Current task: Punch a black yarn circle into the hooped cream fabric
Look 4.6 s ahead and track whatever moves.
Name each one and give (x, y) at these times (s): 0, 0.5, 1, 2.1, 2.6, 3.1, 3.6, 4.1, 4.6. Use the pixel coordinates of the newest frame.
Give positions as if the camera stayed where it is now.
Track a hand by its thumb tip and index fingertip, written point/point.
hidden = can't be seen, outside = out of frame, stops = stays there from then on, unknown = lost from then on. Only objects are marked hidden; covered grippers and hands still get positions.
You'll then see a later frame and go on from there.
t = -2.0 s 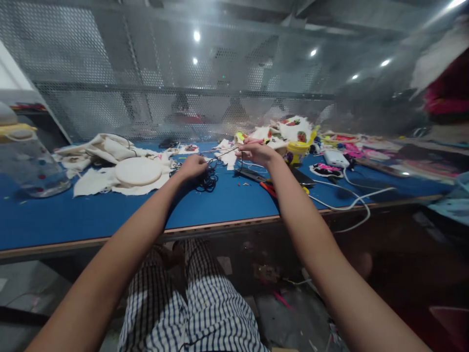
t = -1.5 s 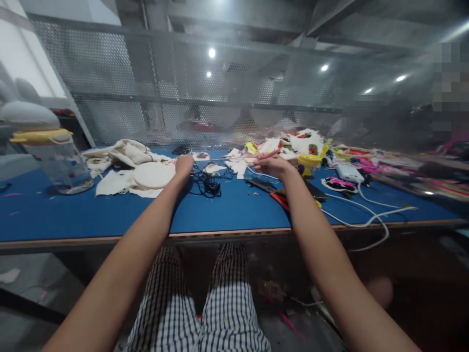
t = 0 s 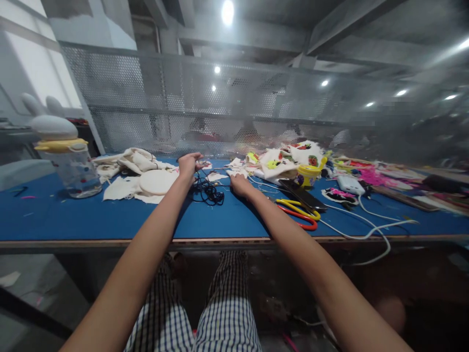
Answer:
left hand: (200, 158)/(203, 152) (200, 157)/(200, 156) (196, 157)/(196, 156) (217, 167)/(218, 163) (213, 166)/(219, 166) (220, 166)/(219, 167) (216, 166)/(216, 169) (212, 166)/(212, 169) (208, 165)/(211, 169)
right hand: (234, 183)/(231, 181) (231, 179)/(229, 177) (255, 162)/(247, 161) (242, 169)/(236, 169) stops

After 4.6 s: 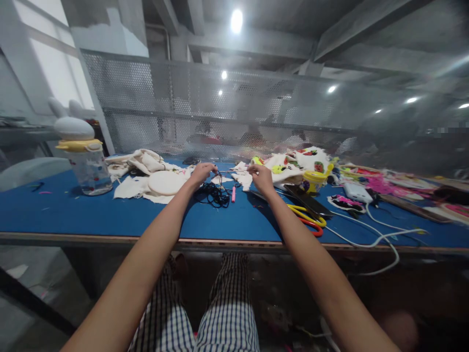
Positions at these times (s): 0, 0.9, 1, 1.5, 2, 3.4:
left hand: (215, 168)/(217, 171) (216, 167)/(218, 164) (216, 167)/(217, 165) (217, 170)/(218, 169) (217, 172)/(219, 165) (227, 176)/(228, 171)
right hand: (251, 172)/(245, 172) (251, 176)/(244, 175) (250, 176)/(243, 175) (251, 176)/(244, 175) (249, 176)/(242, 176) (238, 178)/(230, 177)

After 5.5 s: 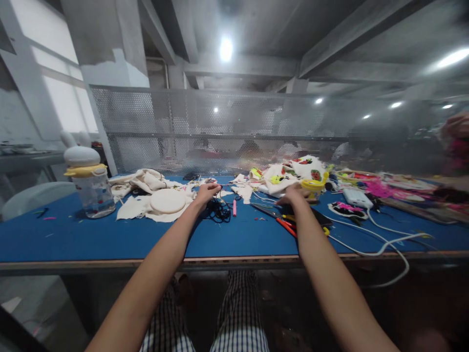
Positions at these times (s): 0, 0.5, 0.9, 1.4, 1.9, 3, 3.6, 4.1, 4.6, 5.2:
black yarn bundle: (218, 210) (219, 211) (220, 212) (221, 212) (220, 212) (220, 211) (219, 211) (226, 215) stops
embroidery hoop with cream fabric: (168, 200) (168, 200) (168, 200) (168, 200) (168, 200) (168, 200) (168, 200) (173, 202) (205, 191) (210, 199)
left hand: (223, 188)/(222, 190) (228, 187)/(228, 189) (229, 189)/(233, 187) (234, 187)/(232, 190) (233, 188)/(230, 190) (231, 187)/(230, 189) (229, 187)/(228, 188) (168, 191)/(164, 191) (195, 171)/(198, 174) (202, 180)/(204, 182)
right hand: (265, 199)/(287, 181) (228, 189)/(228, 192) (230, 187)/(232, 189) (230, 187)/(232, 190) (230, 188)/(233, 190) (230, 188)/(233, 189) (234, 189)/(234, 191) (235, 191)/(235, 190) (211, 174)/(212, 175) (219, 182)/(218, 185)

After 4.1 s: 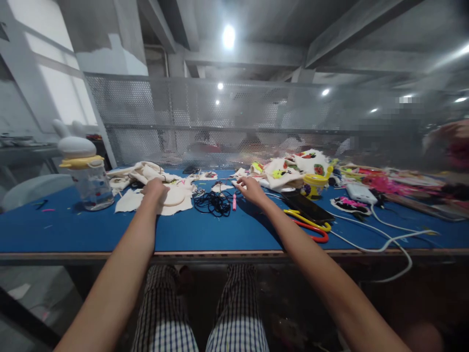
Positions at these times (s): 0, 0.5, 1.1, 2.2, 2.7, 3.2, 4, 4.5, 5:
pink punch needle: (234, 201) (234, 201) (234, 201) (234, 201) (234, 201) (234, 201) (238, 204) (239, 183) (245, 170)
embroidery hoop with cream fabric: (171, 196) (203, 185) (210, 193) (209, 193) (208, 190) (189, 188) (166, 186) (157, 187) (157, 187)
left hand: (168, 184)/(163, 185) (195, 164)/(197, 167) (202, 174)/(203, 176) (202, 174)/(202, 175) (197, 170)/(198, 172) unknown
right hand: (236, 186)/(236, 185) (211, 168)/(211, 169) (219, 176)/(218, 179) (218, 177)/(217, 183) (218, 169)/(215, 178) (240, 193)/(236, 191) (236, 200)/(236, 197) (235, 180)/(231, 178) (246, 163)/(244, 167)

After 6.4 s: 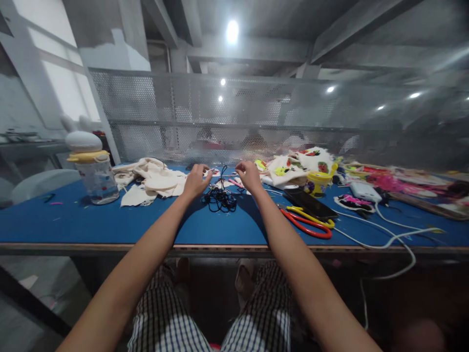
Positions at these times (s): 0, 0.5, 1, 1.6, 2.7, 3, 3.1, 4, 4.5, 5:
pink punch needle: (236, 183) (236, 182) (224, 174) (207, 161) (208, 171) (212, 176) (212, 176) (202, 170) stops
left hand: (210, 173)/(210, 171) (224, 178)/(233, 172) (228, 166)/(230, 167) (201, 156)/(200, 161) (225, 180)/(224, 178) (223, 184)/(221, 185) (222, 183)/(220, 185) (212, 165)/(217, 174) (216, 167)/(211, 168) (218, 171)/(213, 168)
right hand: (237, 170)/(234, 170) (258, 159)/(251, 157) (263, 158)/(254, 155) (230, 169)/(225, 166) unknown

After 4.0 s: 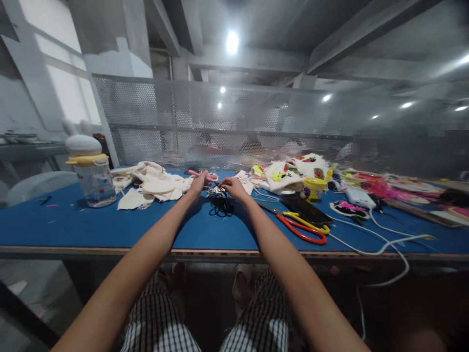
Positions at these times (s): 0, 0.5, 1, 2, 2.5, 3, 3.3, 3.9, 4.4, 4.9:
left hand: (210, 170)/(214, 178) (214, 171)/(208, 173) (216, 176)/(211, 173) (217, 177)/(212, 173) (217, 176)/(212, 174) (207, 171)/(202, 170) (213, 174)/(208, 174) (209, 172)/(205, 172) (209, 172)/(206, 173) (215, 176)/(212, 179)
right hand: (222, 187)/(219, 188) (222, 184)/(219, 185) (224, 183)/(221, 185) (223, 184)/(222, 186) (223, 183)/(221, 185) (231, 184)/(228, 188) (229, 187)/(223, 190) (226, 186)/(223, 189) (228, 185)/(223, 187) (223, 187)/(219, 190)

